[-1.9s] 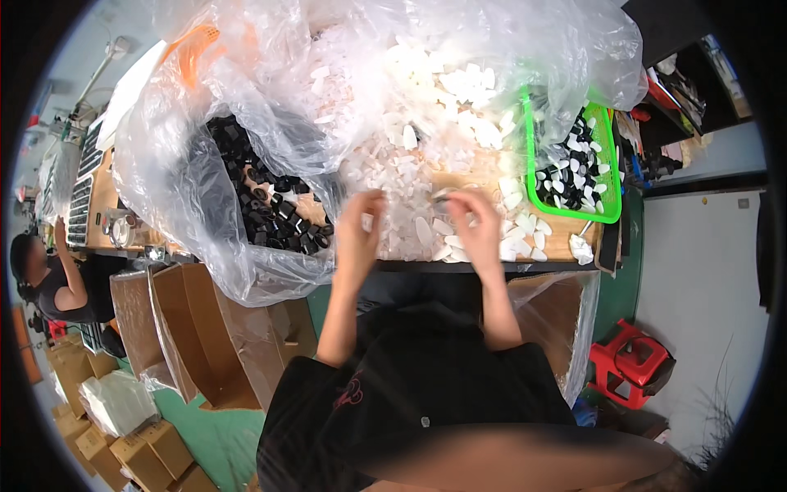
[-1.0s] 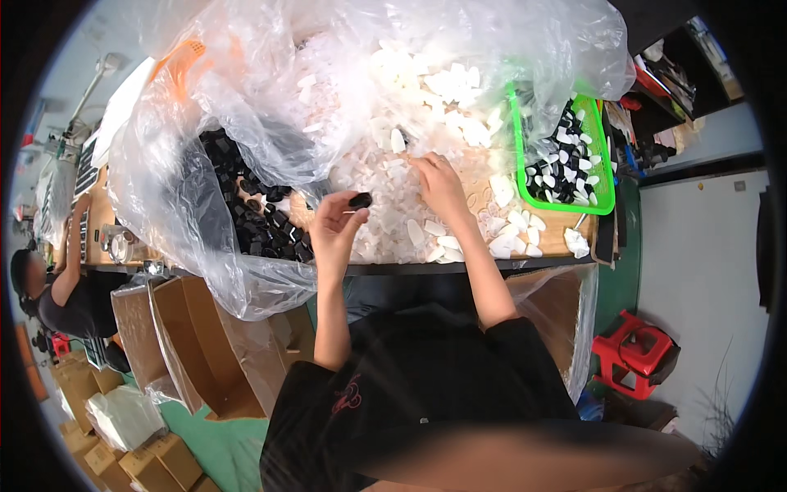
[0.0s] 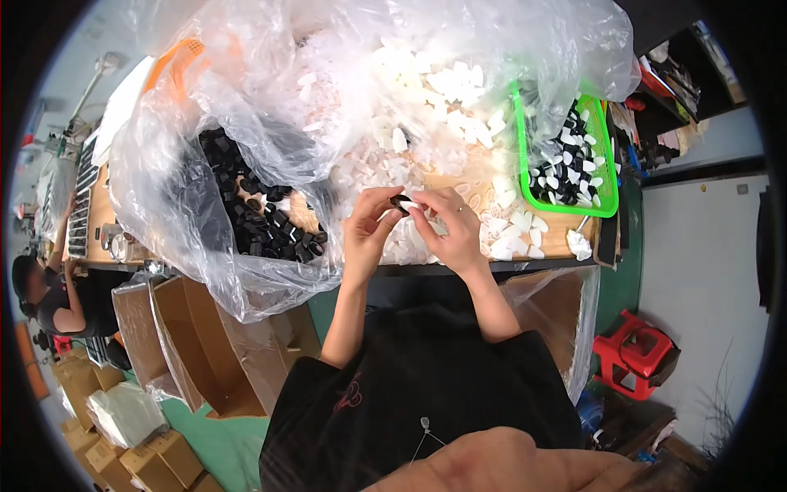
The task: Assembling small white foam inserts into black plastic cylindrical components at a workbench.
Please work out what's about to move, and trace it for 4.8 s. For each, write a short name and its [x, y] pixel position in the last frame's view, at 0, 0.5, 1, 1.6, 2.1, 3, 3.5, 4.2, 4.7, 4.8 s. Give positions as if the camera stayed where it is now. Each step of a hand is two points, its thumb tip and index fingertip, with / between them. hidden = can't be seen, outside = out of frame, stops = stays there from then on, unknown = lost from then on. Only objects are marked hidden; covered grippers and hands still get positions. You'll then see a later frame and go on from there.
black plastic sleeve: [400, 202] [397, 206] [402, 208] [415, 208] [426, 199] [410, 220] [386, 208] [403, 210] [395, 211] [390, 208]
left hand: [399, 214]/[399, 189] [390, 211]/[400, 192] [395, 213]/[400, 194] [401, 217]/[401, 216] [389, 210]/[398, 212] [412, 225]/[414, 214] [388, 220]/[381, 199] [404, 220]/[400, 200] [397, 220]/[392, 202] [394, 219]/[388, 202]
right hand: [415, 209]/[416, 194] [411, 211]/[413, 195] [401, 219]/[411, 194] [413, 224]/[422, 209] [424, 213]/[427, 206] [416, 231]/[413, 218] [418, 178]/[408, 167] [425, 213]/[421, 207] [452, 187]/[448, 181] [456, 181]/[454, 177]

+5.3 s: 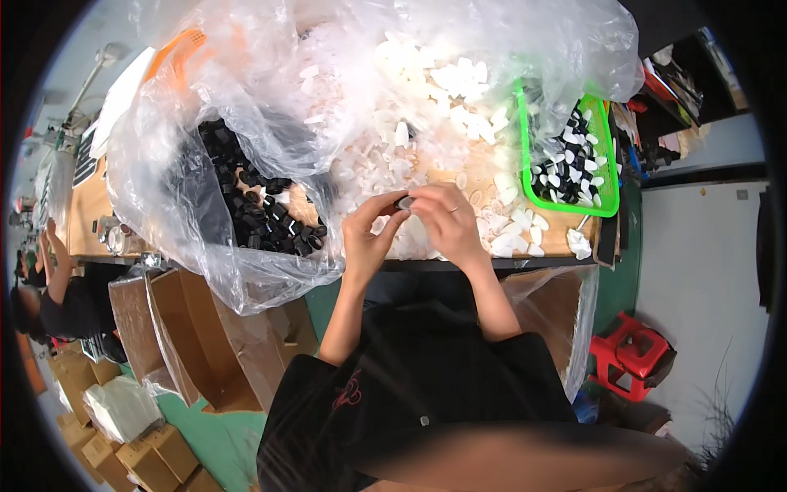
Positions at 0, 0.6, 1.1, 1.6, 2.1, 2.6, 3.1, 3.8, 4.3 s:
black plastic sleeve: [405, 202] [416, 210] [429, 200] hidden hidden hidden hidden hidden hidden
black plastic sleeve: hidden hidden hidden hidden [328, 190] [402, 200] [404, 203] [417, 204] [419, 202]
left hand: [406, 215]/[403, 194] [406, 214]/[411, 203] [364, 203]/[365, 190] [293, 211]/[285, 199] [334, 201]/[327, 181] [404, 210]/[403, 189] [404, 213]/[404, 192] [395, 204]/[388, 189] [405, 212]/[401, 209]
right hand: [423, 205]/[422, 200] [418, 220]/[415, 202] [437, 207]/[437, 198] [504, 152]/[500, 142] [476, 138]/[480, 128] [423, 211]/[428, 199] [420, 208]/[424, 197] [413, 216]/[434, 196] [415, 218]/[425, 206]

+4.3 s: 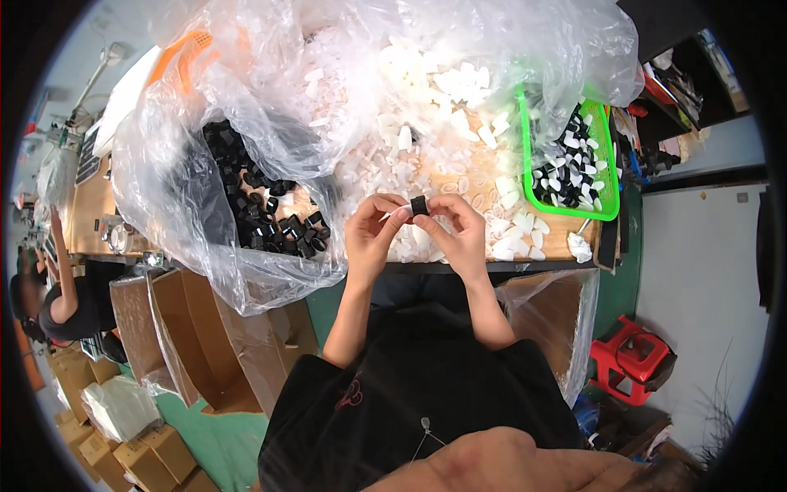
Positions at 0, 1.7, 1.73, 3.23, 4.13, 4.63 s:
black plastic sleeve: [419, 205] [404, 214] [404, 215] [402, 207] [411, 210] [401, 207]
left hand: [406, 216]/[402, 213] [406, 226]/[401, 207] [406, 226]/[401, 207] [405, 219]/[400, 197] [413, 222]/[409, 200] [403, 218]/[398, 200]
right hand: [415, 221]/[425, 209] [436, 196]/[426, 190] [438, 195]/[428, 189] [437, 195]/[438, 185] [423, 217]/[421, 210] [461, 187]/[459, 181]

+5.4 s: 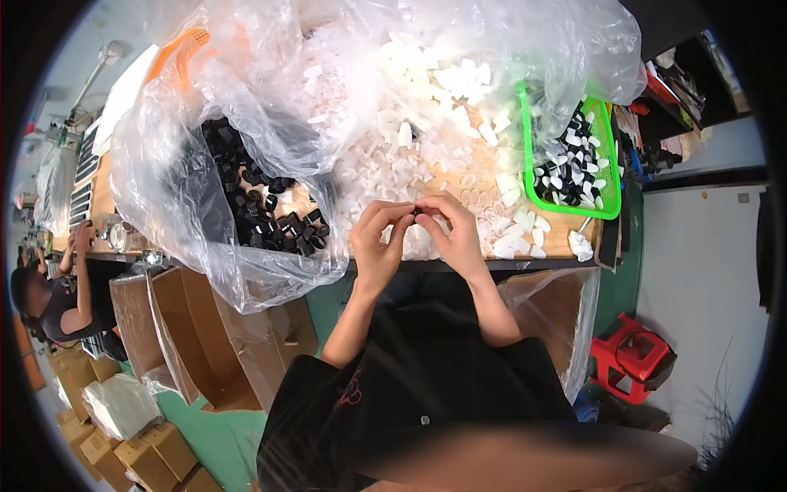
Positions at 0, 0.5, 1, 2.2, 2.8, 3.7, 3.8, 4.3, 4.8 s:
black plastic sleeve: hidden hidden [361, 193] [401, 202] [415, 205] [430, 193] [425, 196] [414, 224] [413, 219]
left hand: [410, 216]/[411, 207] [309, 218]/[301, 211] [368, 203]/[358, 178] [398, 210]/[403, 190] [393, 209]/[392, 193] [401, 204]/[407, 203] [405, 206]/[410, 204] [413, 230]/[412, 220] [413, 233]/[412, 208]
right hand: [415, 221]/[419, 206] [564, 176]/[572, 168] [478, 133]/[475, 123] [411, 212]/[421, 201] [415, 215]/[429, 202] [430, 200]/[428, 196] [428, 204]/[426, 200] [422, 229]/[424, 224] [430, 173]/[430, 168]

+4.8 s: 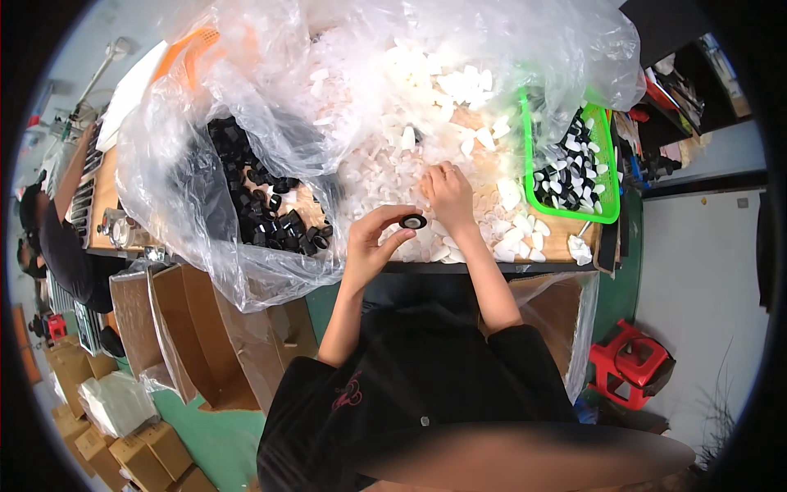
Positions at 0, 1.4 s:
black plastic sleeve: [413, 221] [424, 234]
left hand: [414, 235]/[413, 211] [424, 248]/[419, 221]
right hand: [430, 178]/[430, 172] [445, 239]/[456, 230]

